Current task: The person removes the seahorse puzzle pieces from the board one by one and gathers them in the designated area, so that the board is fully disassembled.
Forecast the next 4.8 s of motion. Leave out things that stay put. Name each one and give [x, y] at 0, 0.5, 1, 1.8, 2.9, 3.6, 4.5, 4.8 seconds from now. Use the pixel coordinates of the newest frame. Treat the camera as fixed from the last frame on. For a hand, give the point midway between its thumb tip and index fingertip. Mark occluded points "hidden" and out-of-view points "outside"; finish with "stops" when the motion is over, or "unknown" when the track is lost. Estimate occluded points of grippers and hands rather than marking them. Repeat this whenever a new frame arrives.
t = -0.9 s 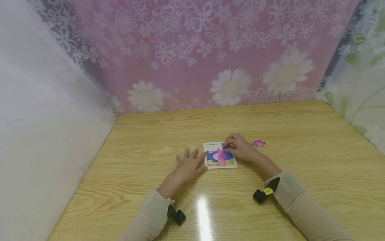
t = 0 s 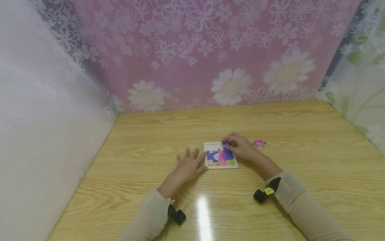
dark blue corner puzzle piece: [226, 145] [227, 144] [234, 139] [258, 135] [276, 138] [276, 141] stops
right hand: [228, 144] [229, 142] [236, 137] [260, 132] [277, 135] [277, 138] stops

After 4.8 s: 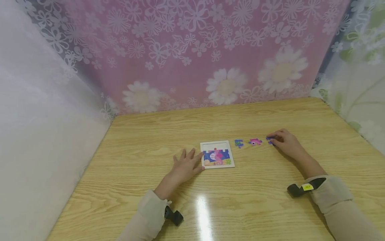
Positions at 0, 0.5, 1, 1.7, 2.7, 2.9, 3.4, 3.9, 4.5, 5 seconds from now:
right hand: [273, 138] [273, 138] [271, 133] [234, 138] [211, 150] stops

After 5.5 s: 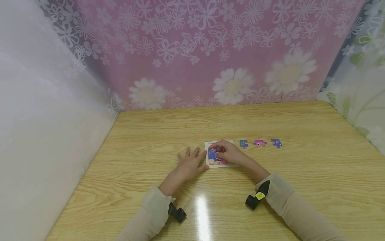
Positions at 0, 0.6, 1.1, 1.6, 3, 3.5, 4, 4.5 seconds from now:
blue and white puzzle piece: [212, 153] [212, 152] [212, 152] [213, 152] [238, 144] [247, 151] [247, 154] [246, 154]
right hand: [216, 151] [216, 150] [216, 150] [216, 149] [240, 141] [250, 147] [249, 151] [249, 151]

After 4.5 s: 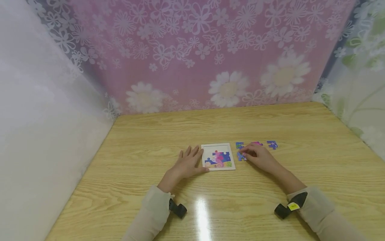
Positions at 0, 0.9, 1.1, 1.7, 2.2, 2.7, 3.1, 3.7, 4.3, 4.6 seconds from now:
right hand: [244, 153] [245, 155] [245, 155] [245, 154] [245, 153] [245, 154] [243, 152] [223, 150] stops

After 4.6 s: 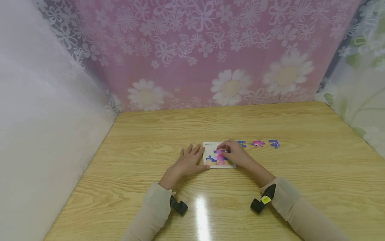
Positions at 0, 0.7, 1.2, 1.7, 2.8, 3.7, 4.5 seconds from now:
pink seahorse body puzzle piece: [220, 154] [220, 153] [219, 152] [220, 152] [254, 147] [263, 155] [263, 156]
right hand: [223, 151] [223, 149] [222, 148] [223, 146] [257, 142] [266, 148] [266, 151]

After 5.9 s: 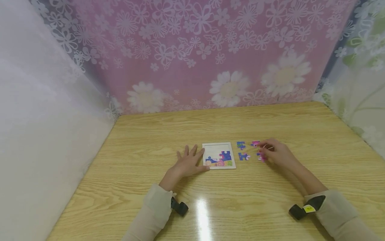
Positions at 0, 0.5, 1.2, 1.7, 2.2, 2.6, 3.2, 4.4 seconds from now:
blue puzzle piece with pink tab: [226, 156] [226, 156] [226, 156] [226, 155] [226, 155] [226, 155] [226, 155] [248, 144]
right hand: [262, 147] [236, 147] [229, 154] [228, 154] [229, 153] [229, 153] [229, 151] [252, 141]

